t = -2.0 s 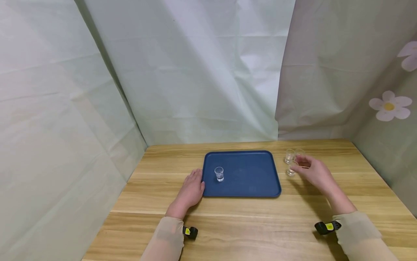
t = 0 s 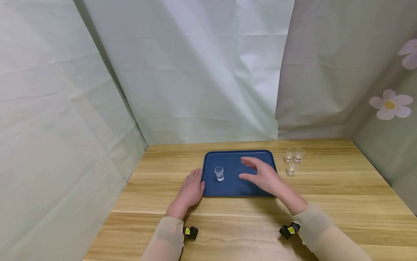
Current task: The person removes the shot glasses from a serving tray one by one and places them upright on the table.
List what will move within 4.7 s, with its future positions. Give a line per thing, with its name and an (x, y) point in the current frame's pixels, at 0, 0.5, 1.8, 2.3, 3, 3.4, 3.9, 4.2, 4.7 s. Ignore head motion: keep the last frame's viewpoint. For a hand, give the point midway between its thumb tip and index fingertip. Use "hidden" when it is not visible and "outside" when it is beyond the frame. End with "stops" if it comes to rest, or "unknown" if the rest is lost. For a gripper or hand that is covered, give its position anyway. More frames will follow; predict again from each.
clear shot glass: (220, 173) (220, 173) (220, 173) (219, 173) (219, 174) (222, 173) (230, 171) (236, 170) (248, 169)

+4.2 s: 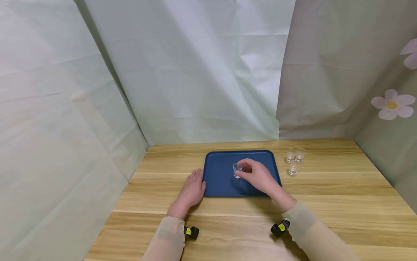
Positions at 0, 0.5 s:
clear shot glass: (237, 170) (249, 169)
right hand: (229, 170) (240, 170)

